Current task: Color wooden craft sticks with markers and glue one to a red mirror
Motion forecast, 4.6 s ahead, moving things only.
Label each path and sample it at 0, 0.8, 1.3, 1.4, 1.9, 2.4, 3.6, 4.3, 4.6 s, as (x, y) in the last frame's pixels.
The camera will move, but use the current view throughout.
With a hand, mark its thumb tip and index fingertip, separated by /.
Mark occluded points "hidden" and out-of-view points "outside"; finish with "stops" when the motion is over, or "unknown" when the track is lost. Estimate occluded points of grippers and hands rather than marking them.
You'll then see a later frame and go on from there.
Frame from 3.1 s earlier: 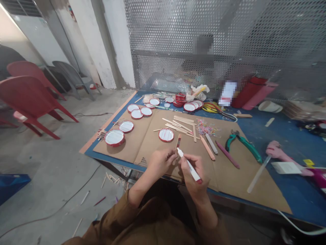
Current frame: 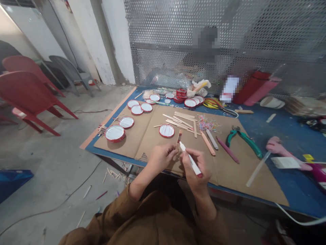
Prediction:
white marker with red end: (191, 160) (192, 161) (191, 162) (192, 162) (193, 162) (191, 162) (206, 155) (199, 141) (206, 138)
wooden craft stick with red markings: (179, 139) (179, 139) (179, 139) (179, 139) (180, 139) (180, 139) (181, 140) (189, 133) (187, 131)
left hand: (176, 150)/(176, 155) (176, 151)/(178, 153) (176, 151)/(178, 153) (176, 151)/(177, 154) (176, 151)/(177, 155) (176, 151)/(177, 155) (177, 148)/(177, 153) (187, 143)/(184, 148) unknown
right hand: (183, 154)/(186, 150) (185, 155)/(186, 152) (185, 155)/(185, 153) (185, 155)/(185, 153) (185, 155)/(185, 153) (185, 155)/(185, 153) (197, 149)/(198, 142) (190, 141)/(190, 134) (198, 137)/(200, 130)

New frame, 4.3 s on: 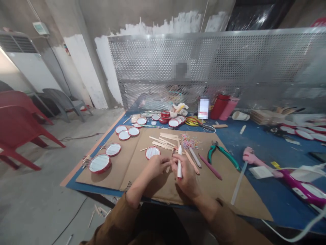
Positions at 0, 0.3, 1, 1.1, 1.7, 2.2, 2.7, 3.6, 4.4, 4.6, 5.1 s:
white marker with red end: (180, 162) (186, 158) (196, 160) (196, 160) (194, 158) (197, 156) (188, 148) (187, 155) stops
wooden craft stick with red markings: (173, 154) (171, 152) (167, 147) (168, 146) (174, 150) (174, 134) (178, 142) stops
right hand: (173, 162)/(172, 155) (179, 157)/(180, 150) (186, 157)/(191, 151) (186, 157)/(191, 151) (186, 155)/(188, 149) (189, 153)/(191, 148) (183, 142)/(180, 143) (181, 149)/(182, 150) stops

